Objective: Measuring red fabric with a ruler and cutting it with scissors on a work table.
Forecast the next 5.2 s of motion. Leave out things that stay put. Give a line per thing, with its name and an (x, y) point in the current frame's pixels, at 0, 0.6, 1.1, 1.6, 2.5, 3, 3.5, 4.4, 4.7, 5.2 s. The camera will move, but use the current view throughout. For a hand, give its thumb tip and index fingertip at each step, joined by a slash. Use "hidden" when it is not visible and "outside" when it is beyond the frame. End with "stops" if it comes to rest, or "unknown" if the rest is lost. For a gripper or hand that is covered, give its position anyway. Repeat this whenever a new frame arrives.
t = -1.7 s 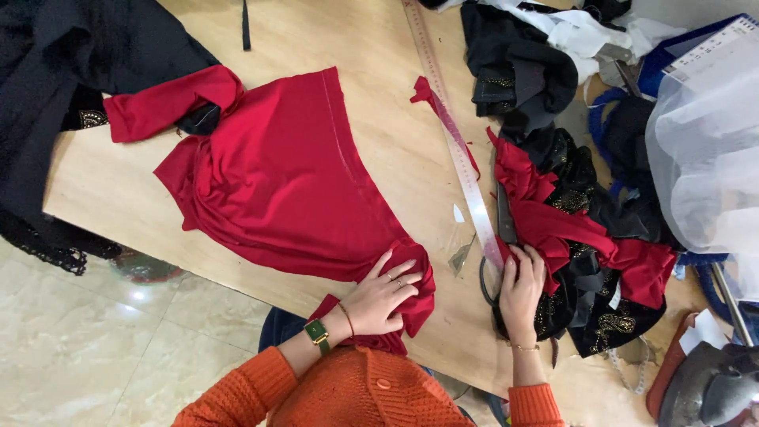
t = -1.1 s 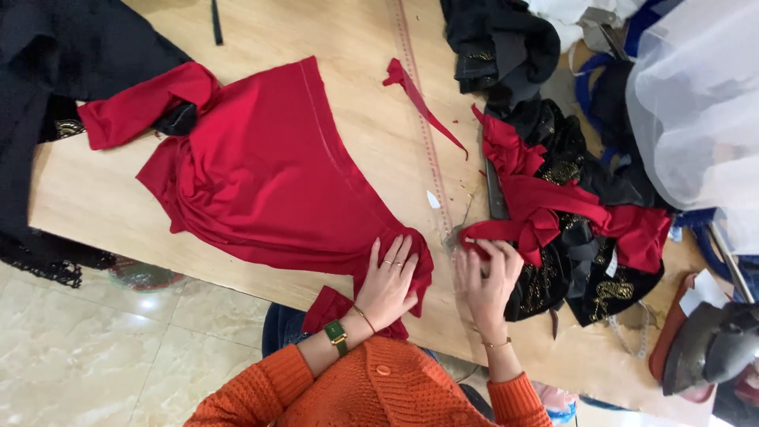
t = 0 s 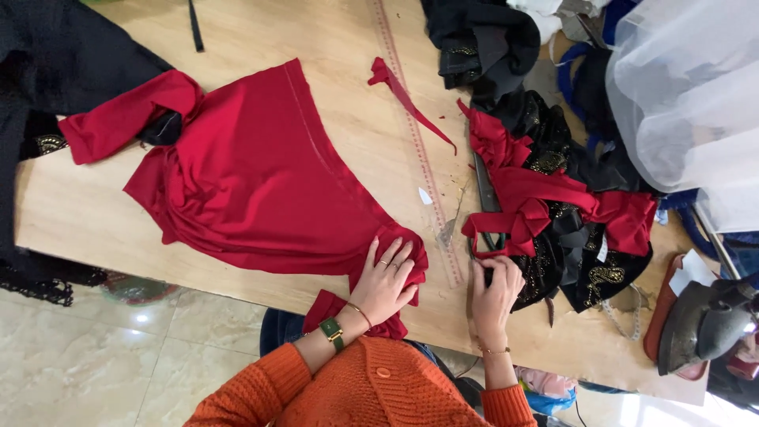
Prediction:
large tailor's scissors: (489, 223) (494, 225) (566, 271) (589, 291) (469, 279) (458, 269) (457, 266) (453, 266) (444, 265) (439, 262)
wide red fabric scrap: (504, 229) (497, 232) (541, 247) (511, 240) stops
left hand: (414, 285)/(412, 261) (420, 291)/(411, 258) (428, 272)/(396, 221) (448, 293)/(413, 236) (405, 285)/(399, 278) (399, 288)/(398, 279) stops
right hand: (474, 261)/(483, 265) (494, 268)/(517, 245) (587, 321)/(628, 269) (646, 359)/(658, 305) (474, 300)/(443, 275) (449, 292)/(429, 259) (446, 288)/(433, 254) (447, 283)/(429, 260) (431, 283)/(418, 253) (437, 276)/(425, 256)

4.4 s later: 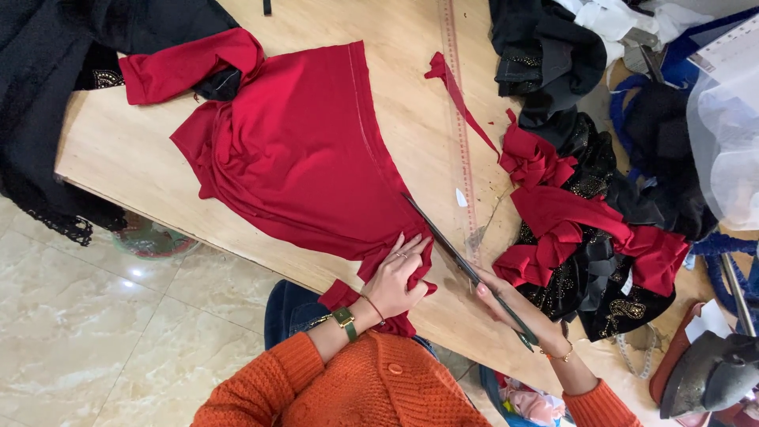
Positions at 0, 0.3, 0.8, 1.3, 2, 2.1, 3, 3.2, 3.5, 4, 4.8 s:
large tailor's scissors: (470, 270) (462, 267) (454, 262) (438, 244) (420, 228) (418, 226) (413, 221) (412, 221) (410, 219) (401, 205) (387, 181)
red garment: (310, 161) (310, 160) (307, 155) (306, 151) (302, 145) (301, 144) (303, 151) stops
left hand: (419, 279)/(419, 271) (419, 279)/(418, 270) (418, 275)/(418, 266) (412, 282)/(412, 268) (407, 287)/(406, 268) (409, 286)/(406, 265) (361, 148)/(367, 124) (358, 142)/(368, 119) (357, 136)/(366, 112) (350, 115)/(361, 94) (345, 83)/(357, 69)
right hand: (472, 283)/(454, 258) (459, 279)/(446, 248) (460, 276)/(449, 254) (430, 257)/(423, 245) (415, 236)/(411, 241) (410, 234)/(408, 238) (404, 231)/(406, 236) (400, 232)/(407, 233) (400, 226)/(403, 231) (386, 212)/(396, 216) (372, 184)/(381, 196)

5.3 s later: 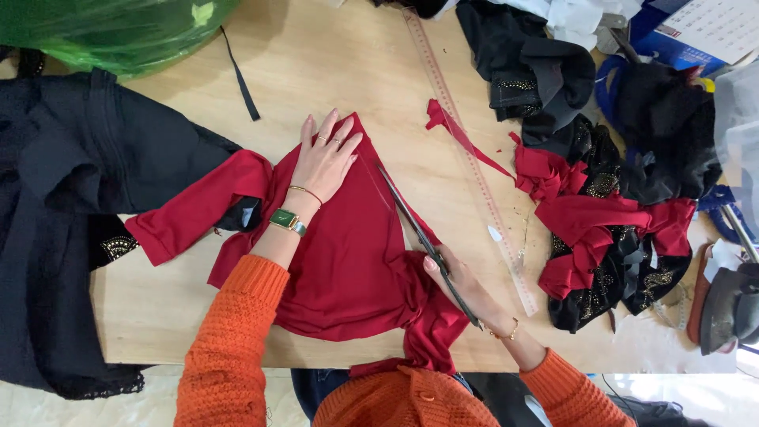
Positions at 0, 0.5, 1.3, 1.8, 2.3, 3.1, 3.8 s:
large tailor's scissors: (432, 250) (423, 236) (411, 218) (407, 211) (405, 206) (404, 201) (407, 197)
left hand: (356, 154)/(360, 135) (350, 146)/(354, 124) (346, 143)/(348, 117) (345, 143)/(344, 113) stops
right hand: (422, 258)/(422, 260) (410, 248)/(417, 244) (399, 226)/(404, 228) (398, 218)/(401, 225) (393, 216)/(401, 220) (388, 208)/(398, 216) (393, 202)/(401, 206)

